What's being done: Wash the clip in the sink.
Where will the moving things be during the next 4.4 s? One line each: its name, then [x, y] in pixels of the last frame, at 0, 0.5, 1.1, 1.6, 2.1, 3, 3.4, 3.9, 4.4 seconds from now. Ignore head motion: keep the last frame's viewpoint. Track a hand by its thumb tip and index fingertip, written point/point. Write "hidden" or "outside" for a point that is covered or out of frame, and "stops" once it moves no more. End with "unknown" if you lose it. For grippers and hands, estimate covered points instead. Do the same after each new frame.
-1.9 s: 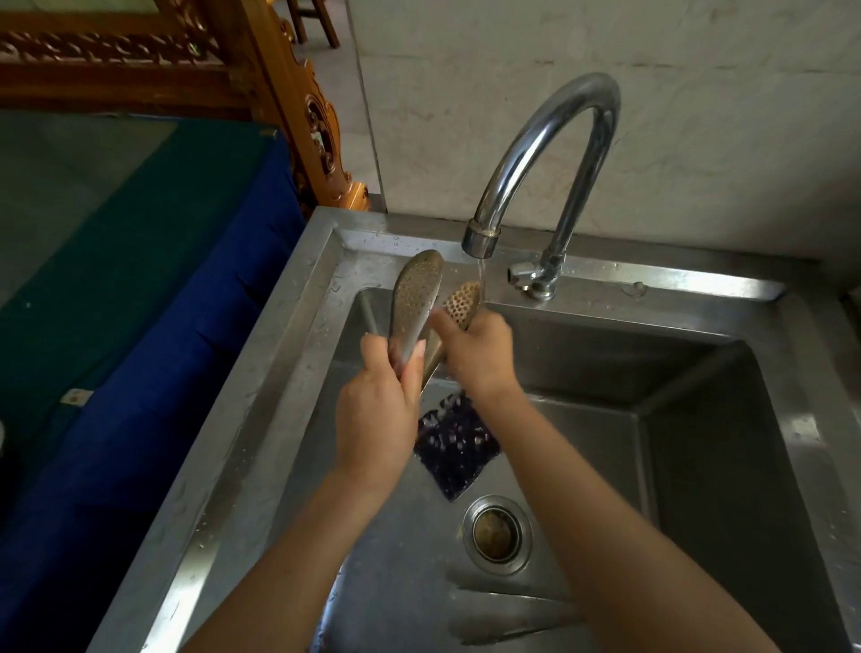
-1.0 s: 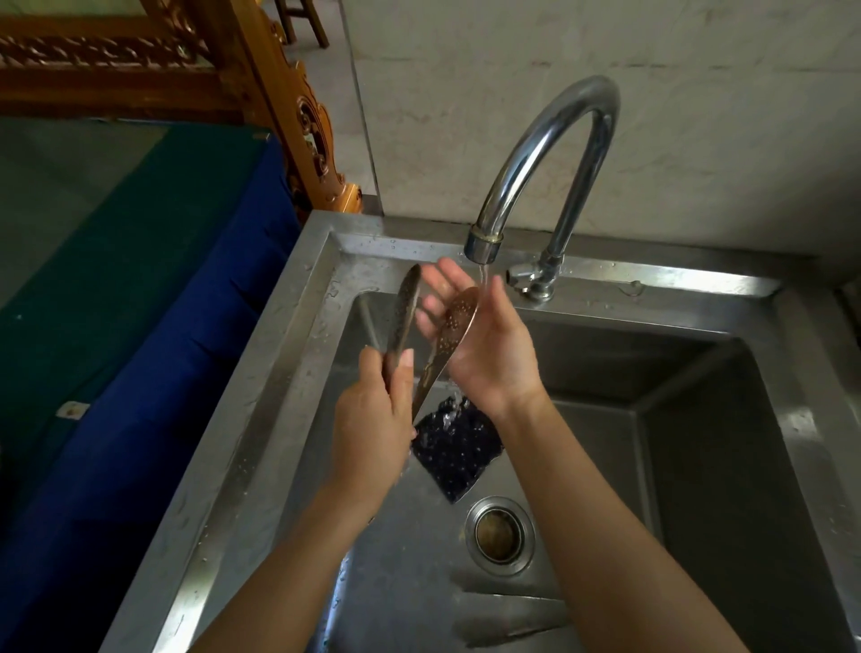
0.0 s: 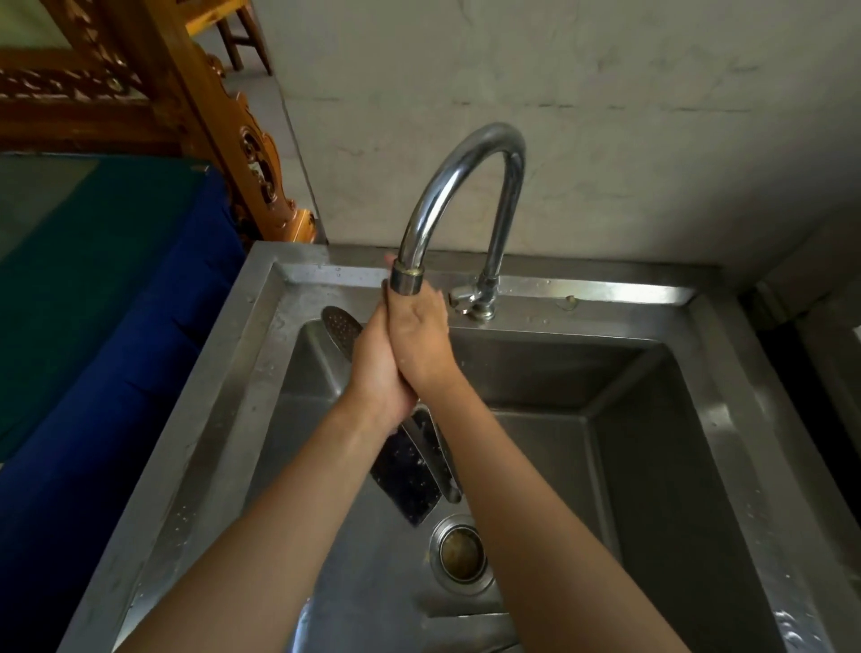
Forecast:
perforated steel tongs: [401, 407] [403, 372] [415, 315] [405, 318] [402, 306] [390, 291] [400, 294] [419, 329] [423, 362]
left hand: [396, 294]/[429, 287] [422, 275]/[450, 279] [376, 216]/[405, 224] [403, 272]/[418, 276] [403, 294]/[421, 297] [388, 297]/[394, 288] [404, 289]/[421, 284] [421, 276]/[445, 299] [387, 277]/[416, 286]
right hand: [390, 276]/[374, 278] [434, 266]/[422, 263] [424, 347]/[409, 362] [413, 365]/[396, 368] [414, 362]/[411, 379] [404, 331]/[409, 367] [424, 359]/[423, 377] [423, 373]/[427, 411] [440, 416]/[439, 422]

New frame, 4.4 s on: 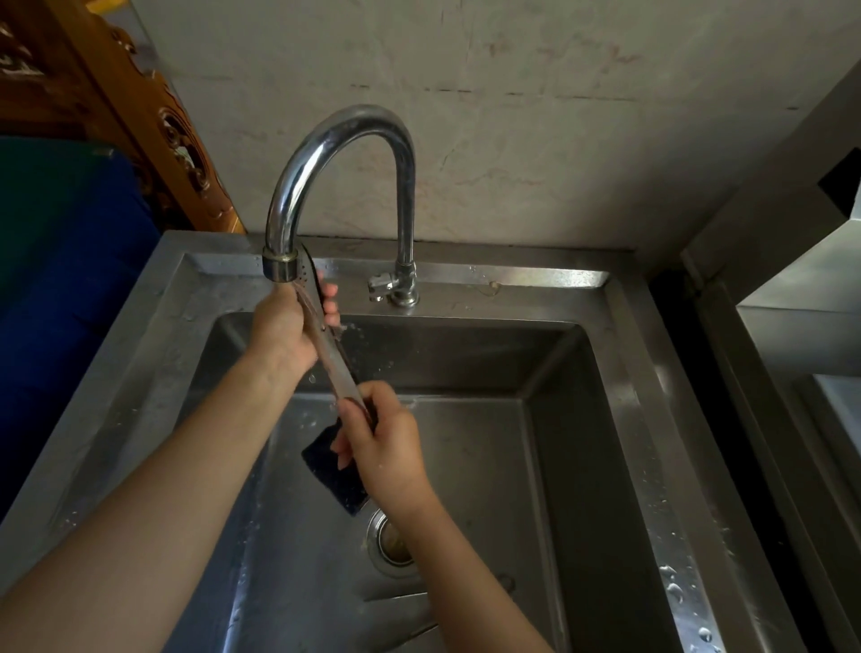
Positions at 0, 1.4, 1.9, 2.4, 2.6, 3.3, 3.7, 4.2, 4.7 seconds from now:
perforated steel tongs: [328, 350] [340, 350] [343, 382] [347, 408] [361, 409] [332, 410] [331, 405] [332, 401] [313, 361]
perforated steel tongs: [410, 614] [410, 614] [410, 614] [432, 587] [432, 529] [342, 408] [333, 402] [332, 398] [305, 347]
left hand: [292, 265]/[323, 274] [333, 255]/[366, 274] [325, 280]/[357, 324] [318, 317]/[350, 351] [338, 312]/[366, 344] [281, 313]/[314, 321] [300, 302]/[294, 299] [304, 311]/[289, 300] [320, 298]/[344, 287]
right hand: [341, 404]/[340, 409] [328, 391]/[337, 439] [442, 575]/[446, 546] [441, 585]/[438, 562] [436, 540]/[439, 519] [350, 414]/[350, 408] [336, 408]/[328, 403] [340, 415]/[334, 393] [312, 297]/[324, 269]

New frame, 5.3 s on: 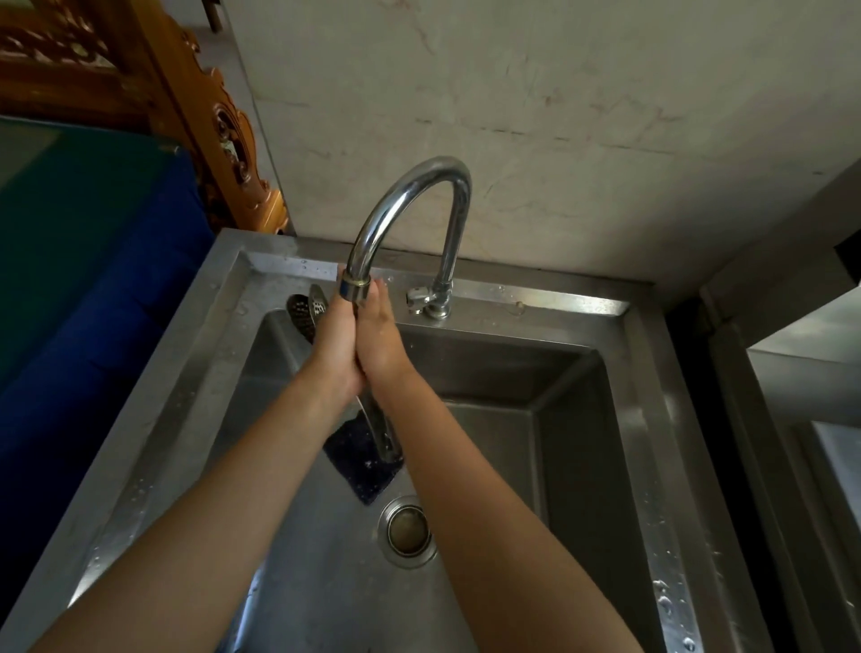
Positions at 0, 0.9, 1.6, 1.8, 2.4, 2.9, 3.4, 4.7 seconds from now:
perforated steel tongs: [350, 377] [370, 375] [349, 335] [358, 325] [362, 359] [373, 376] [395, 389] [319, 348]
perforated steel tongs: [363, 374] [379, 384] [358, 346] [366, 338] [379, 373] [391, 390] [412, 405] hidden
left hand: [359, 285]/[374, 287] [373, 271]/[381, 261] [355, 285]/[368, 290] [347, 255]/[372, 274] [329, 268]/[371, 308] [323, 289]/[309, 262] [382, 284]/[390, 285] [344, 286]/[377, 278]
right hand: [367, 282]/[357, 279] [374, 290]/[359, 311] [349, 339]/[346, 370] [376, 359]/[372, 381] [380, 335]/[365, 373] [373, 370]/[376, 378] [370, 383]/[390, 397] [339, 290]/[340, 271]

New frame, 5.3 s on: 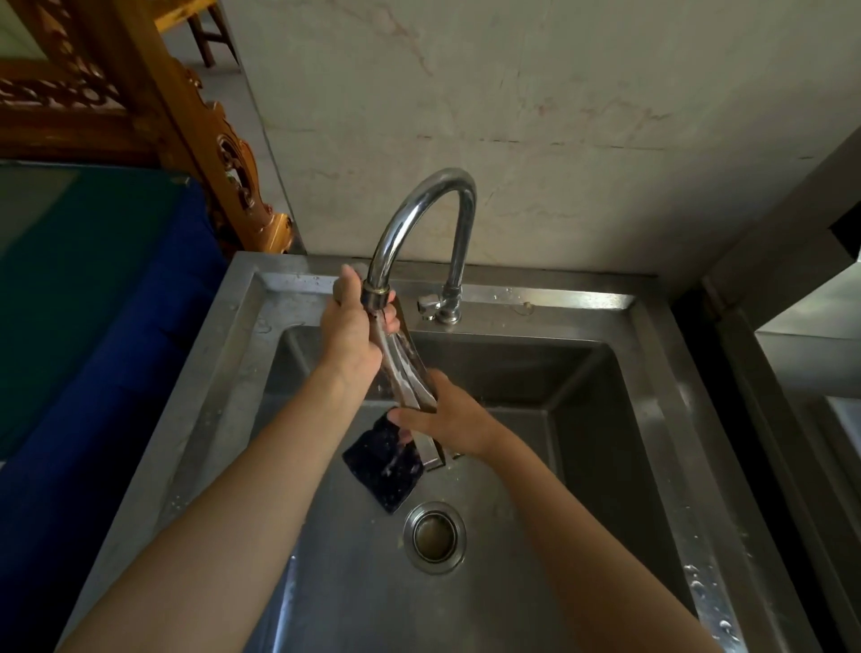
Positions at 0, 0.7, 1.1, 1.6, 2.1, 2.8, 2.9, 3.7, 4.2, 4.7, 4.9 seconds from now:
perforated steel tongs: [397, 370] [399, 402] [404, 457] [417, 443] [405, 435] [386, 367] [370, 354] [400, 384] [424, 412] [411, 406] [406, 400]
perforated steel tongs: [410, 366] [407, 403] [412, 456] [423, 444] [412, 432] [397, 364] [378, 351] [407, 383] [433, 411] [417, 400] [412, 397]
left hand: [352, 265]/[378, 284] [395, 350]/[413, 358] [395, 398]/[417, 420] [398, 380]/[433, 417] [400, 372]/[408, 382] [377, 314]/[379, 300] [364, 304]/[366, 289] [385, 324]/[391, 324] [389, 341]/[409, 361] [411, 341]/[409, 358] [404, 342]/[404, 346]
right hand: [389, 416]/[408, 386] [384, 424]/[388, 447] [392, 472]/[396, 487] [410, 464]/[407, 456] [429, 485]/[432, 452] [424, 404]/[409, 407] [420, 379]/[398, 389] [450, 402]/[424, 408] [444, 435]/[436, 438] [443, 463]/[442, 436] [444, 461]/[435, 422]

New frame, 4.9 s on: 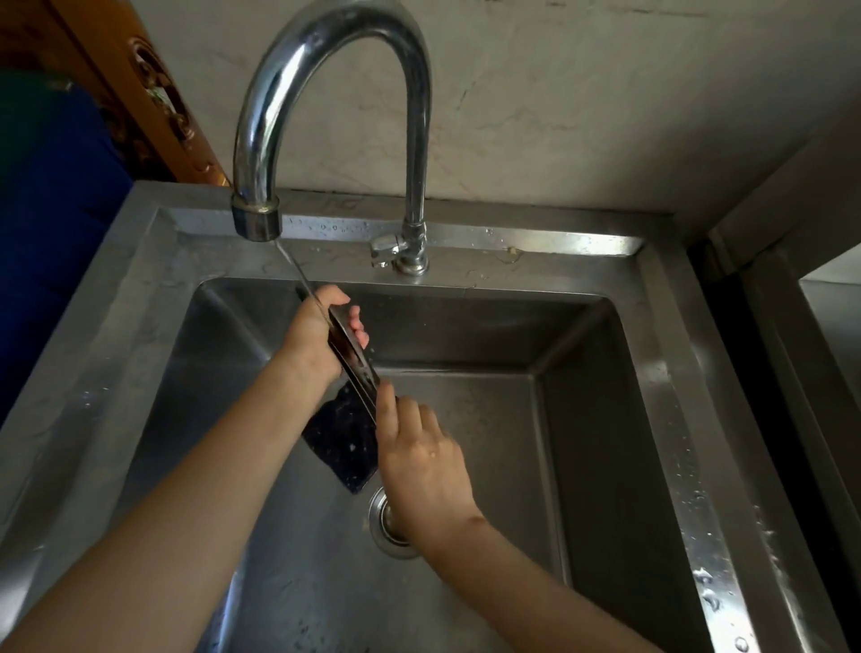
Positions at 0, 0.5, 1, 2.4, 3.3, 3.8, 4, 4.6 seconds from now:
perforated steel tongs: [354, 370] [366, 363] [334, 314] [324, 330] [363, 349] [333, 393] [330, 471] [345, 543]
perforated steel tongs: [362, 366] [372, 362] [340, 313] [329, 330] [371, 341] [344, 401] [339, 472] [351, 549]
left hand: [354, 297]/[352, 303] [345, 261]/[376, 255] [322, 215]/[343, 222] [320, 305]/[330, 301] [355, 286]/[350, 293] [347, 339]/[338, 357] [349, 415]/[337, 440] [366, 531]/[362, 562]
right hand: [400, 448]/[390, 398] [354, 445]/[366, 440] [331, 385]/[340, 381] [331, 303]/[341, 329] [376, 265]/[379, 261] [378, 314]/[389, 285] [342, 480]/[322, 530] [345, 558]/[318, 590]

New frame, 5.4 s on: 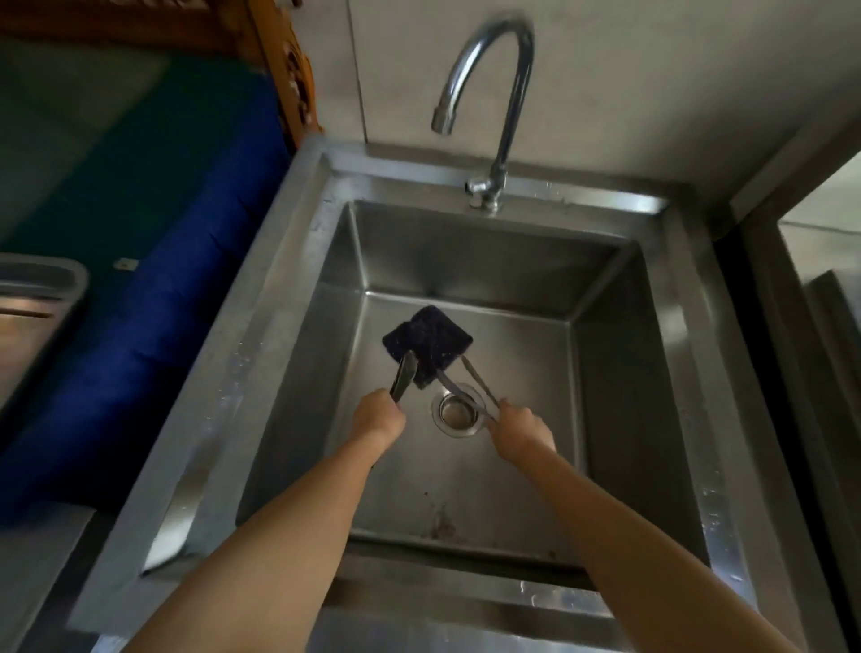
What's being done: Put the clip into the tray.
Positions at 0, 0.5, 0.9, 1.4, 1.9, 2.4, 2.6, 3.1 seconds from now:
perforated steel tongs: [396, 390] [267, 271] outside outside outside outside outside outside
perforated steel tongs: [483, 404] [438, 259] [86, 132] outside outside outside outside outside
left hand: [393, 405]/[390, 406] [267, 297]/[256, 317] outside outside outside outside outside outside
right hand: [489, 414]/[500, 410] [453, 278]/[472, 279] [126, 148]/[180, 158] outside outside/[12, 301] outside outside outside

